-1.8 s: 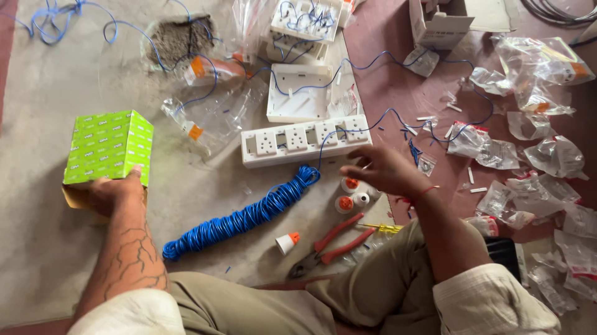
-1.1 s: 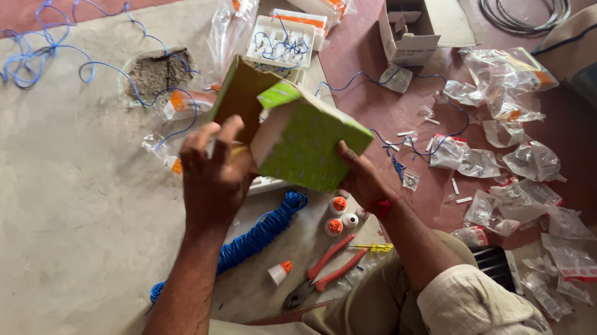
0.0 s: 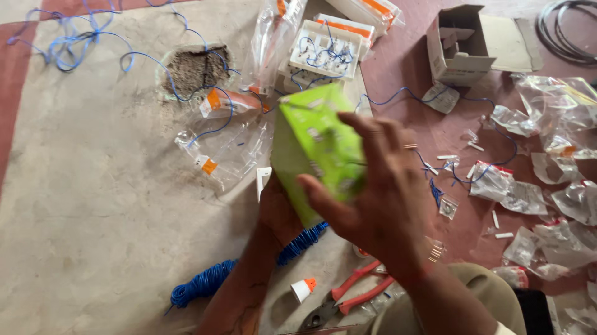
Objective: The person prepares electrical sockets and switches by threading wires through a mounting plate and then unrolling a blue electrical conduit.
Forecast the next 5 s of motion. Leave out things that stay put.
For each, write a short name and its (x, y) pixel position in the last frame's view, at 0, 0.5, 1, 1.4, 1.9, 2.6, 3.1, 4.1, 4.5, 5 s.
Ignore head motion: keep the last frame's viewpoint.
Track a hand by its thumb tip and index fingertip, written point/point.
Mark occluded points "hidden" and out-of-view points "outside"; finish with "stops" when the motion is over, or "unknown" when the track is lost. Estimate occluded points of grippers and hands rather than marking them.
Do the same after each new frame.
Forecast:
green cardboard box: (322, 149) (343, 146) (489, 80) (440, 63) (104, 162) stops
white foam tray: hidden hidden (297, 165) (317, 170) (339, 190) (325, 181) (317, 179) (312, 183) (304, 180) (307, 177)
white foam lid: hidden hidden (329, 144) (339, 151) (348, 183) (342, 134) (433, 134) stops
white switch and socket box: hidden hidden hidden hidden hidden (320, 177) (320, 175) (323, 174) (331, 174) (335, 157)
small white fuse cover: hidden hidden hidden hidden hidden (307, 191) (303, 192) (321, 192) (333, 194) hidden
left hand: (281, 165)/(308, 156) (256, 160)/(306, 146) (245, 151)/(292, 141) (264, 151)/(291, 155) (312, 166)/(306, 156) (266, 140)/(280, 149) (282, 150)/(281, 156) (293, 149)/(299, 155) (299, 148)/(302, 152) (284, 144)/(292, 154)
right hand: (309, 181)/(350, 111) (333, 175)/(381, 130) (556, 112)/(531, 103) (474, 107)/(456, 101) (277, 200)/(280, 162) (347, 198)/(353, 114) (352, 171)/(363, 127) (319, 209)/(322, 135) (329, 201)/(330, 135) (334, 191)/(352, 121)

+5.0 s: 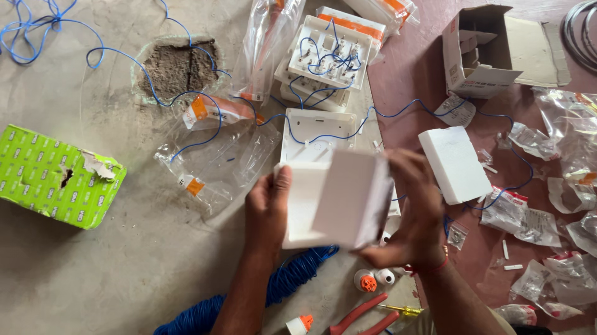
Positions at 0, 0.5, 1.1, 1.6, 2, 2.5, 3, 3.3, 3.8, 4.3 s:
white foam tray: (310, 205) (317, 192) (317, 202) (310, 191) (317, 195) (317, 197) (223, 170) (146, 170) (157, 175) (157, 175)
white switch and socket box: (354, 200) (392, 173) (329, 178) (314, 194) (322, 189) (320, 191) (350, 159) (368, 164) (377, 161) (322, 251)
coil of blue wire: (252, 296) (252, 296) (252, 296) (252, 296) (252, 296) (252, 296) (252, 296) (252, 296) (252, 296) (177, 313)
small white fuse cover: hidden hidden (345, 163) (330, 170) (331, 163) (326, 167) (371, 139) (383, 137) (352, 184) (326, 225)
left hand: (286, 168)/(293, 176) (273, 166)/(284, 169) (268, 170)/(280, 168) (261, 173)/(279, 174) (267, 173)/(276, 171) (264, 174)/(275, 170) (164, 164)/(178, 162) (189, 175)/(122, 202) (320, 254)/(317, 221) (235, 221)/(219, 201)
right hand: (350, 243)/(379, 158) (452, 166)/(397, 138) (357, 178)/(356, 168) (348, 180)/(356, 192) (357, 176)/(360, 202) (352, 179)/(348, 171) (390, 161)/(374, 158) (411, 154)/(390, 146) (428, 169)/(404, 156) (350, 236)/(346, 246)

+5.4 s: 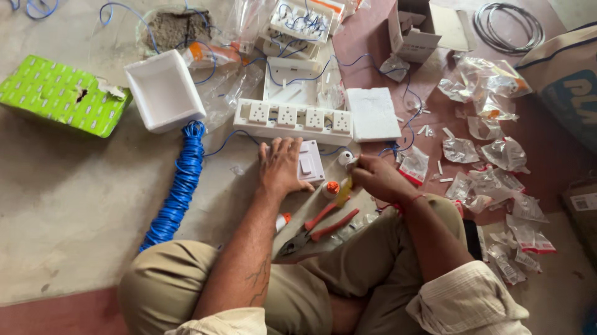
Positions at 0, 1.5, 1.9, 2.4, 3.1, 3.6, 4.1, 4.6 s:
yellow-handled screwdriver: (344, 191) (328, 120) (329, 114) (323, 121) (332, 119) (338, 116) (343, 114) (338, 119)
small white fuse cover: hidden hidden hidden (303, 148) hidden hidden (297, 136) (318, 82)
left hand: (307, 192)/(299, 136) (313, 182)/(308, 134) (313, 183)/(307, 134) (305, 154)/(304, 142) (304, 152)/(303, 140) (308, 155)/(310, 147) (306, 136)/(300, 128) (324, 92)/(319, 81)
right hand: (355, 174)/(351, 172) (322, 123)/(325, 114) (319, 116)/(328, 109) (312, 127)/(321, 116) (320, 121)/(331, 113) (326, 116)/(338, 111) stops

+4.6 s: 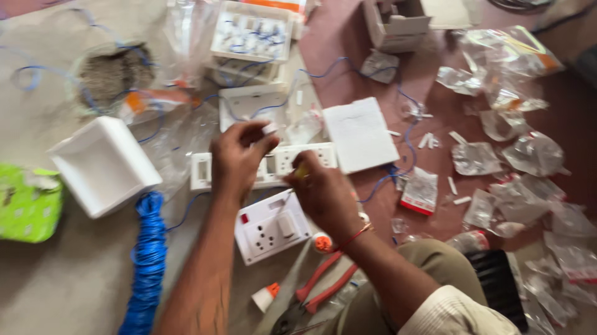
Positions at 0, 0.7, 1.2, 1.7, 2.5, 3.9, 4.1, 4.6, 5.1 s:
yellow-handled screwdriver: (298, 175) (296, 181) (295, 185) (280, 186) (279, 187) (281, 194) (279, 193) (281, 193) (278, 199)
small white fuse cover: (270, 128) (317, 138) (347, 144) stops
left hand: (279, 140)/(272, 125) (361, 137)/(362, 137) (275, 176)/(276, 159) (279, 264)/(264, 197) (282, 264)/(270, 194) (285, 263)/(274, 195) (284, 263)/(274, 195) (283, 259)/(276, 194) (282, 257)/(275, 194)
right hand: (287, 176)/(298, 164) (306, 183)/(308, 181) (283, 188)/(293, 178) (266, 192)/(286, 183) (261, 193)/(285, 186) (270, 204)/(280, 191) (266, 200)/(279, 191) (271, 205)/(279, 196) (274, 212)/(279, 200)

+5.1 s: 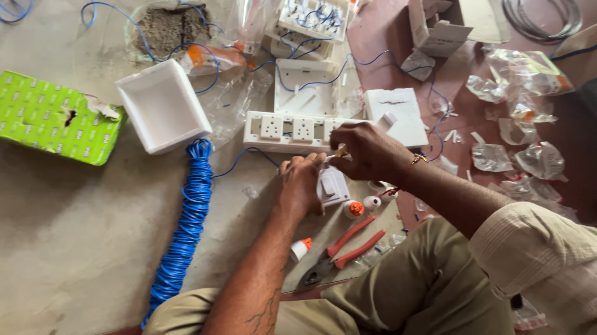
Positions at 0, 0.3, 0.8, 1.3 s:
yellow-handled screwdriver: (340, 152) (343, 145) (356, 136) hidden
right hand: (334, 163)/(340, 153) (338, 156)/(335, 152) (344, 137)/(347, 144) (347, 152)/(350, 145)

